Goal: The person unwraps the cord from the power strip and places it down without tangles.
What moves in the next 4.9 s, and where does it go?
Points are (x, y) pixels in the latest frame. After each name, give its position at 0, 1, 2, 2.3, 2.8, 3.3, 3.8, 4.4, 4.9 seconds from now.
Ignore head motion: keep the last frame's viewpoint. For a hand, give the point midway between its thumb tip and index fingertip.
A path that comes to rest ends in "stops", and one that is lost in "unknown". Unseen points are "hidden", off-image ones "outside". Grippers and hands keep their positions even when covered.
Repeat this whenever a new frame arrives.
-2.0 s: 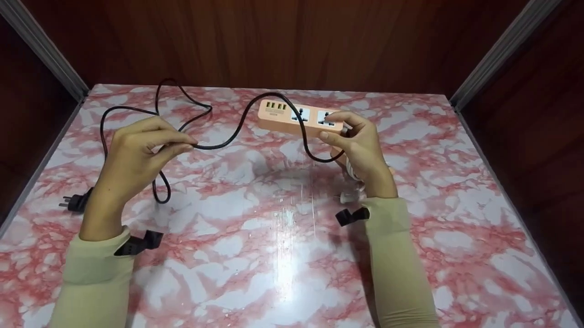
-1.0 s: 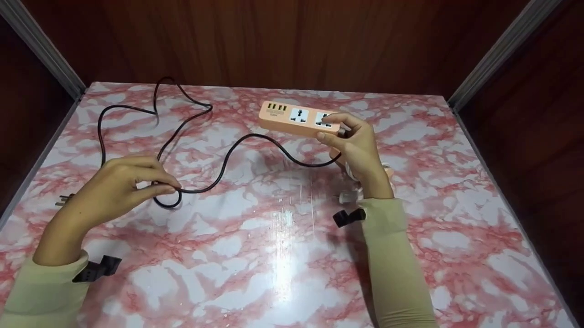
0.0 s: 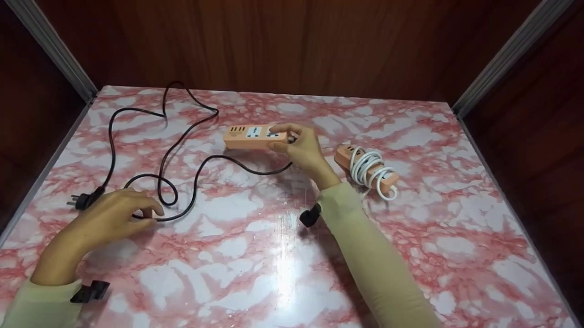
peach power strip with black cord: (255, 137) (242, 139) (216, 136) (208, 135) (198, 134) stops
left hand: (164, 216) (153, 217) (133, 221) (127, 222) (119, 221) (125, 216) (158, 188) (225, 175) (252, 170)
right hand: (274, 137) (266, 138) (241, 139) (233, 144) (224, 145) (241, 134) (314, 123) (398, 148) (402, 168)

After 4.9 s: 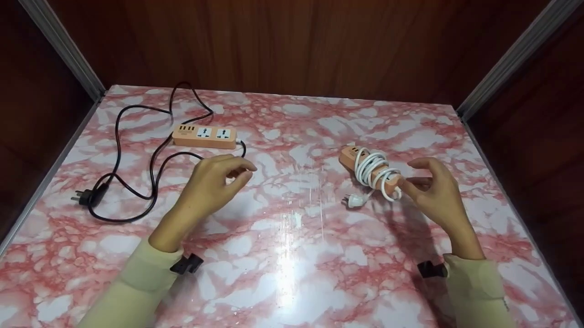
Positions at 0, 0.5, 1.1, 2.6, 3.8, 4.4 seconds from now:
peach power strip with white cord: (370, 169) (370, 169) (370, 169) (370, 168) (370, 168) (367, 156)
left hand: (258, 169) (278, 170) (291, 173) (304, 185) (368, 200) (345, 192)
right hand: (407, 170) (403, 177) (395, 177) (392, 176) (393, 175) (389, 161)

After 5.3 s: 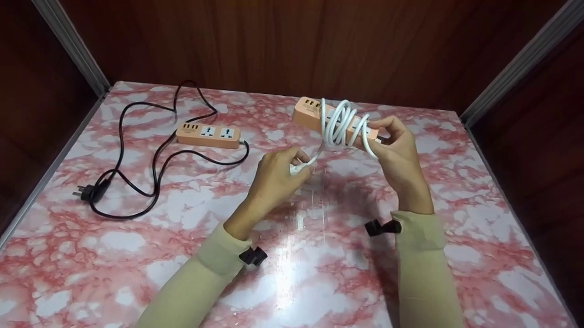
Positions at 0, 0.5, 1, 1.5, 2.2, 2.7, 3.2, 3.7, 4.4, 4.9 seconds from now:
peach power strip with white cord: (337, 123) (339, 126) (351, 126) (352, 136) (346, 142) (351, 133) (355, 127) stops
left hand: (315, 161) (313, 160) (311, 154) (301, 144) (286, 123) (288, 122) (289, 129) (283, 145) (269, 170) (264, 184)
right hand: (369, 130) (372, 132) (383, 134) (387, 143) (380, 146) (383, 137) (387, 132) (390, 130) (390, 133) (390, 136)

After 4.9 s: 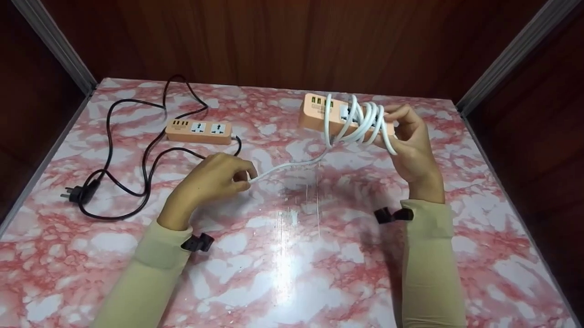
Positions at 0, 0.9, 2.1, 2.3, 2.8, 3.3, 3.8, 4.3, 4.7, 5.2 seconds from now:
left hand: (256, 180) (258, 185) (247, 169) (248, 177) (249, 165) (264, 135) (287, 127) (286, 129) (285, 115) (289, 93)

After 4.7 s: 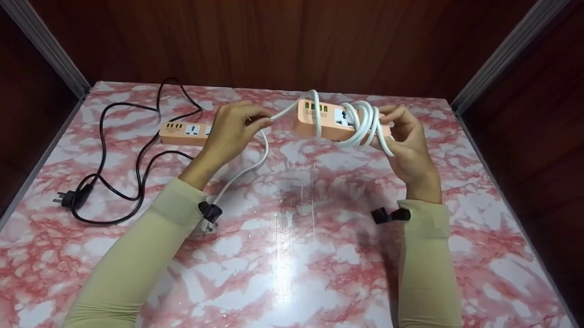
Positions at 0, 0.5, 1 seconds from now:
left hand: (278, 117) (281, 95) (282, 84)

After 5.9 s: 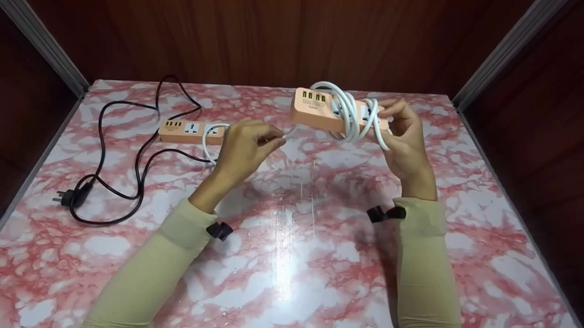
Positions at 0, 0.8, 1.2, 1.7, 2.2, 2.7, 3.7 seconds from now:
left hand: (289, 135) (286, 93) (289, 96) (280, 115) (266, 148) (259, 173) (261, 209)

